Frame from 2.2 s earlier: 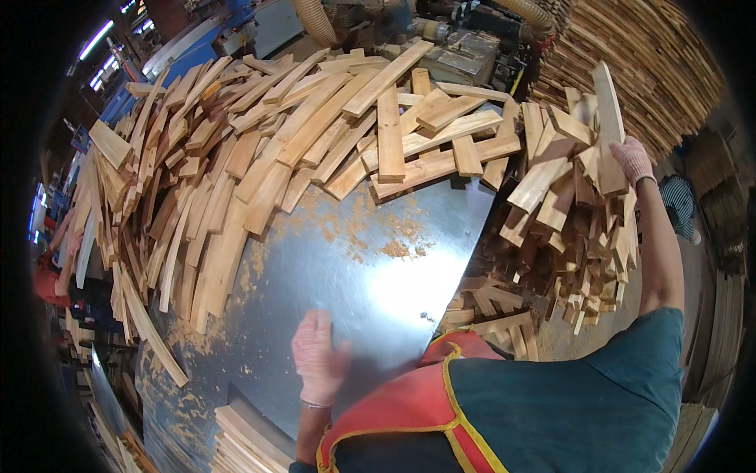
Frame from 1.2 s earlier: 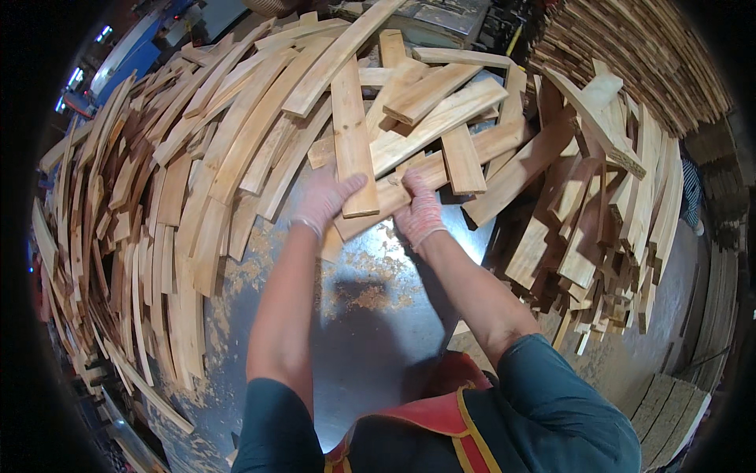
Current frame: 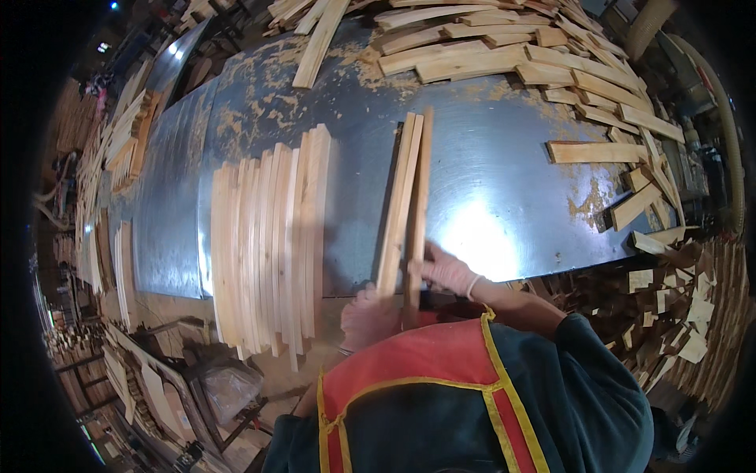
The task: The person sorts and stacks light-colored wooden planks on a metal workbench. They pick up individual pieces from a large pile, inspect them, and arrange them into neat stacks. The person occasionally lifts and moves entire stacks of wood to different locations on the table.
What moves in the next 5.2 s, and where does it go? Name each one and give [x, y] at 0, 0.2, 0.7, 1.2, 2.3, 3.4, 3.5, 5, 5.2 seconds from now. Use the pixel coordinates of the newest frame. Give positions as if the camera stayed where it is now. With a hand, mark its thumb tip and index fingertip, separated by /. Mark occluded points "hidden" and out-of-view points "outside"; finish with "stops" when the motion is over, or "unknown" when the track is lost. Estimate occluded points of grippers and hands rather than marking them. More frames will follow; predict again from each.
knotty wooden plank: [395, 207] [399, 205] [356, 209] [330, 230] [330, 230] [330, 230] [330, 230] hidden hidden
tan wooden plank: [419, 213] [415, 199] [416, 219] [415, 212] [328, 233] [323, 244] stops
pale wooden plank: [405, 203] [408, 206] [404, 222] [399, 205] [317, 231] [312, 241] stops
broad cream wooden plank: hidden hidden hidden hidden [261, 249] [239, 186] [228, 195] [715, 303] [716, 331]
left hand: [399, 311]/[373, 284] [413, 305]/[382, 275] [344, 305]/[329, 282] [407, 291]/[391, 267] [312, 280]/[299, 266] [249, 233]/[243, 235] [238, 233]/[231, 236] [465, 230]/[462, 206] [476, 233]/[474, 214]
right hand: [409, 268]/[419, 245] [399, 243]/[418, 213] [405, 240]/[418, 217] [408, 242]/[416, 220] [312, 130]/[309, 108] [350, 190]/[364, 157] [357, 205]/[371, 169] [695, 319]/[695, 315] [712, 333]/[720, 334]

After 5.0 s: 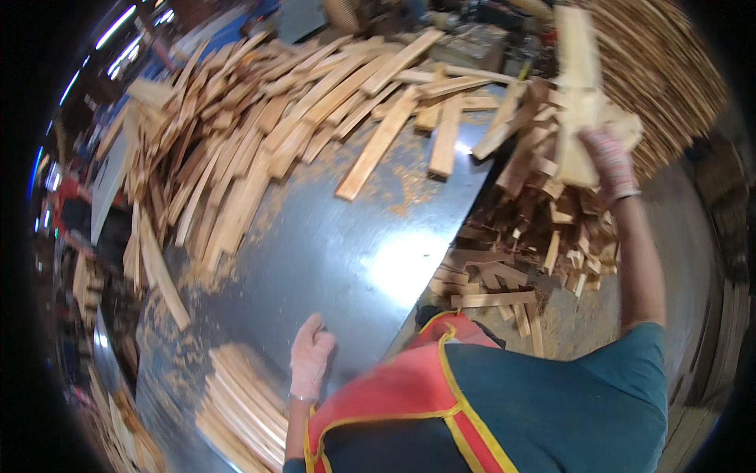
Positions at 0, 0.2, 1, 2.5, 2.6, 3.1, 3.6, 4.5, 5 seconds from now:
broad cream wooden plank: [579, 97] [619, 98] hidden hidden hidden hidden hidden hidden hidden
long tan wooden plank: [378, 142] [378, 142] [343, 179] [256, 429] stops
dark-streaked wooden plank: hidden hidden hidden [255, 457] [267, 462] [232, 434] [153, 176] hidden hidden
long pale wooden plank: hidden hidden hidden hidden hidden hidden [302, 90] [322, 78] [313, 145]
golden wooden plank: hidden hidden hidden hidden hidden hidden [335, 79] [340, 79] [327, 101]
left hand: [329, 334]/[319, 318] [344, 322]/[337, 308] [335, 312]/[311, 307] outside outside outside [171, 238]/[184, 230] [315, 120]/[295, 118] [349, 196]/[319, 191]
right hand: [581, 134]/[578, 131] [619, 104]/[625, 93] [354, 192]/[330, 192] [398, 215]/[384, 204] [394, 232]/[382, 223] [386, 319]/[377, 313] [391, 282]/[376, 268] [346, 101]/[358, 105] [351, 153]/[356, 153]

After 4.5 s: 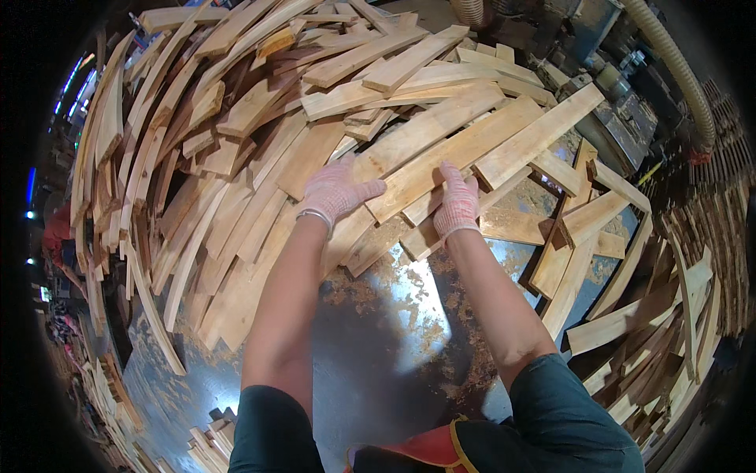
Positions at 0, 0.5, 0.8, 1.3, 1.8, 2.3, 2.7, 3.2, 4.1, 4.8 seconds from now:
long pale wooden plank: [419, 134] [367, 287] [342, 404] [269, 466] outside hidden hidden hidden hidden hidden
golden wooden plank: [455, 157] [419, 299] [348, 437] [349, 467] outside outside hidden hidden hidden hidden
knotty pale wooden plank: hidden [396, 273] [396, 273] [396, 273] [396, 273] [374, 344] [289, 454] [277, 472] outside hidden
light wooden plank: hidden hidden hidden [338, 462] [338, 462] [338, 462] [338, 462] [348, 415] [264, 434] outside
knotty tan wooden plank: hidden hidden [376, 389] [376, 389] [376, 389] [376, 389] [376, 389] [376, 389] [309, 417] [308, 471]
light wooden plank: hidden [261, 336] [261, 336] [261, 336] [261, 336] [261, 336] [261, 336] [261, 336] [269, 323] [307, 432]
left hand: [383, 192]/[351, 161] [399, 354]/[359, 312] [362, 445]/[354, 433] outside [346, 457]/[348, 445] outside outside/[310, 472] outside [352, 440]/[308, 435] outside
right hand: [444, 166]/[457, 169] [423, 297]/[429, 278] [397, 428]/[395, 398] [365, 403]/[376, 369] [345, 433]/[339, 411] [367, 395]/[368, 357] [314, 448]/[310, 427] [353, 358]/[361, 328] [320, 336]/[299, 307] outside/[333, 461]

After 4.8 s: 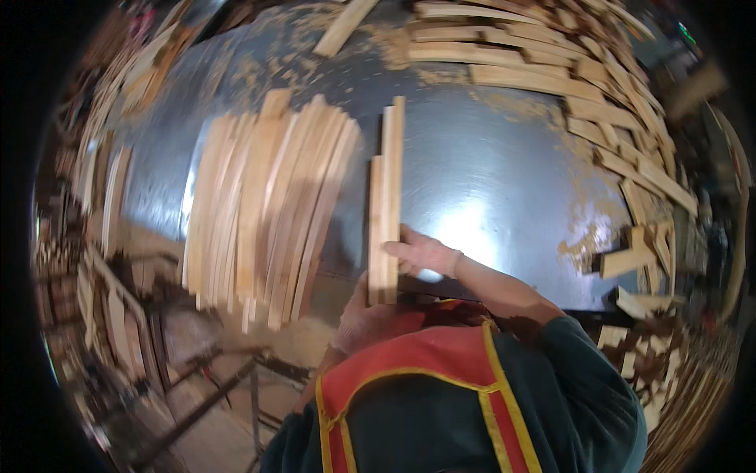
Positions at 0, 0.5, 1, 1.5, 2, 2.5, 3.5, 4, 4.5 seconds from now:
light wooden plank: [397, 195] [342, 191] hidden hidden hidden hidden hidden hidden hidden
light wooden plank: [630, 258] [630, 258] [612, 252] [535, 240] [515, 214] [387, 215] [364, 219] hidden hidden
golden wooden plank: hidden [650, 230] [650, 230] [650, 230] [650, 230] [650, 230] [650, 230] [476, 218] [391, 206]
light wooden plank: hidden [667, 252] [667, 252] [664, 252] [610, 250] [466, 258] [368, 226] hidden hidden
short pale wooden plank: hidden [676, 262] [676, 262] [676, 262] [676, 262] [676, 262] [545, 176] [457, 208] [393, 218]
left hand: [388, 305]/[375, 269] [369, 268]/[351, 228] [507, 252]/[518, 211] [490, 262]/[502, 221] [492, 236]/[485, 222] [387, 264]/[367, 227] [461, 272]/[461, 235] [442, 278]/[428, 242] [394, 281]/[383, 238]
right hand: [384, 253]/[389, 244] [419, 217]/[416, 215] [599, 256]/[597, 253] [644, 236]/[637, 236] [561, 266]/[555, 255] [436, 288]/[434, 274] [573, 200]/[579, 177] [466, 240]/[480, 201] [363, 248]/[368, 236]

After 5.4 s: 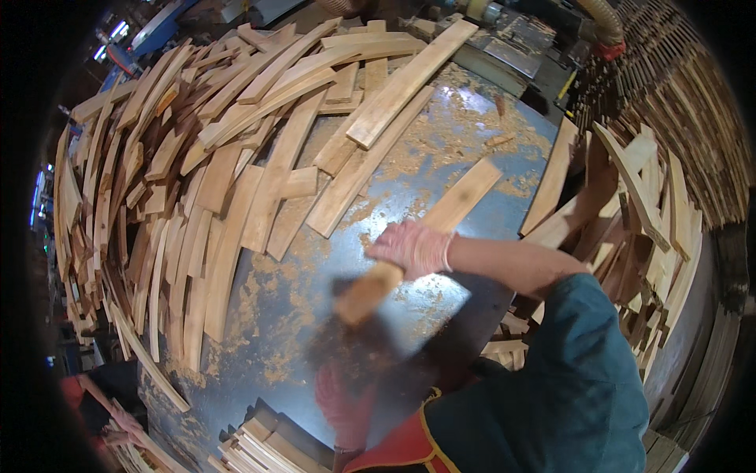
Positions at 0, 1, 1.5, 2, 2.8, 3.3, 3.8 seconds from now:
tan wooden plank: [419, 242] [299, 339] [310, 467] hidden hidden hidden hidden
long pale wooden plank: [411, 83] [321, 321] [314, 432] [292, 466] hidden hidden hidden
long light wooden plank: [230, 251] [230, 251] [230, 251] [230, 251] [235, 286] [294, 329] [306, 448]
short wooden plank: hidden hidden hidden hidden hidden [302, 358] [326, 435]
wide knotty wooden plank: [281, 166] [281, 166] [281, 166] [281, 166] [288, 178] [313, 285] [303, 414]
left hand: [373, 390]/[335, 365] [349, 413]/[355, 396] [384, 470]/[362, 467] [341, 434]/[303, 428] [253, 319]/[214, 303] [343, 405]/[322, 382] [374, 456]/[341, 453]
right hand: [404, 260]/[378, 232] [367, 395]/[349, 382] [330, 450]/[324, 422] [286, 322]/[281, 321] [287, 150]/[301, 141] [331, 292]/[319, 262] [344, 441]/[326, 412]

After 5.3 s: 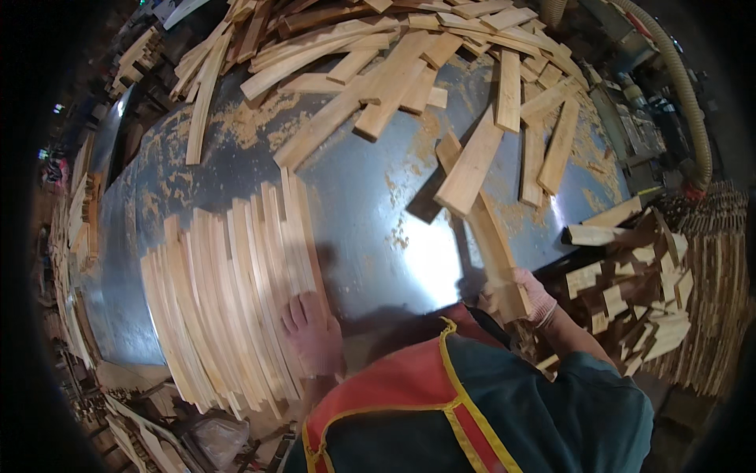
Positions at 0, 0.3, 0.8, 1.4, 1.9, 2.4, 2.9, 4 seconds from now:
tan wooden plank: [486, 231] [409, 266] [317, 264] [317, 260] hidden hidden hidden hidden
light wooden plank: [392, 95] [392, 95] [392, 95] [399, 127] [365, 261] [324, 255] hidden hidden
light wooden plank: [419, 85] [419, 85] [419, 85] [417, 154] [379, 280] [339, 276] hidden hidden
light wooden plank: [470, 163] [470, 163] [470, 163] [470, 163] [470, 163] [457, 171] [370, 198] [344, 245]
short tan wooden plank: hidden hidden hidden hidden [448, 54] [448, 54] [445, 55] [367, 235]
left hand: [326, 318]/[307, 294] [330, 313]/[305, 292] [336, 309]/[316, 285] [329, 308]/[315, 287] [398, 355]/[377, 326] [381, 328]/[355, 298] [387, 270]/[354, 241] [378, 275]/[349, 255]
right hand: [505, 278]/[486, 273] [419, 333]/[415, 319] [363, 173]/[372, 168] [411, 192]/[411, 184] [368, 300]/[376, 274] [450, 193]/[437, 180] [448, 58]/[457, 69] [385, 314]/[384, 292]

